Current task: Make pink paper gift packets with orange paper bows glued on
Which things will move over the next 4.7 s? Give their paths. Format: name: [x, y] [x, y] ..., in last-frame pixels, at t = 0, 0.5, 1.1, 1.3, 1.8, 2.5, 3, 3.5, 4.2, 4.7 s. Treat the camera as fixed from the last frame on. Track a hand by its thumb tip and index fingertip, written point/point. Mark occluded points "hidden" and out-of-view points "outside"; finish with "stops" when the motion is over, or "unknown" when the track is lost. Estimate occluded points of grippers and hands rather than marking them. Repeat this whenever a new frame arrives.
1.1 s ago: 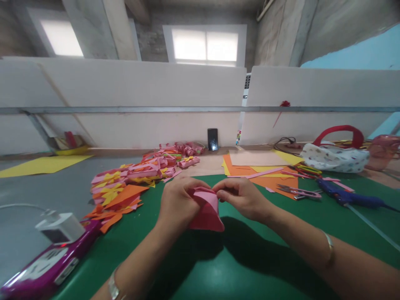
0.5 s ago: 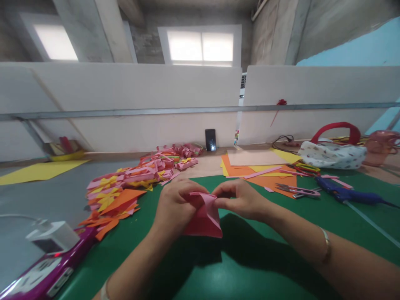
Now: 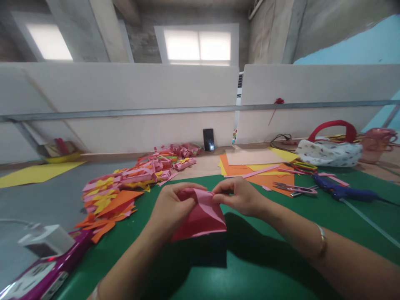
pink folded paper packet: [201, 214] [203, 211] [203, 209] [204, 211] [205, 214] [206, 211] [204, 206] [211, 211] [212, 205] [211, 197]
left hand: [193, 201]/[207, 188] [197, 189]/[202, 194] [205, 191]/[202, 179] [209, 197]/[206, 191] [208, 194]/[204, 200] [203, 188]/[204, 192] [208, 191]/[207, 196] [217, 200]/[213, 205] [213, 194]/[212, 199] [204, 192]/[204, 186]
right hand: [212, 201]/[210, 203] [215, 195]/[213, 201] [215, 195]/[211, 201] [213, 196]/[211, 203] [212, 197]/[211, 204] [211, 196]/[208, 199] [211, 194]/[211, 205] [221, 201]/[224, 206] [221, 199]/[219, 201] [222, 198]/[215, 199]

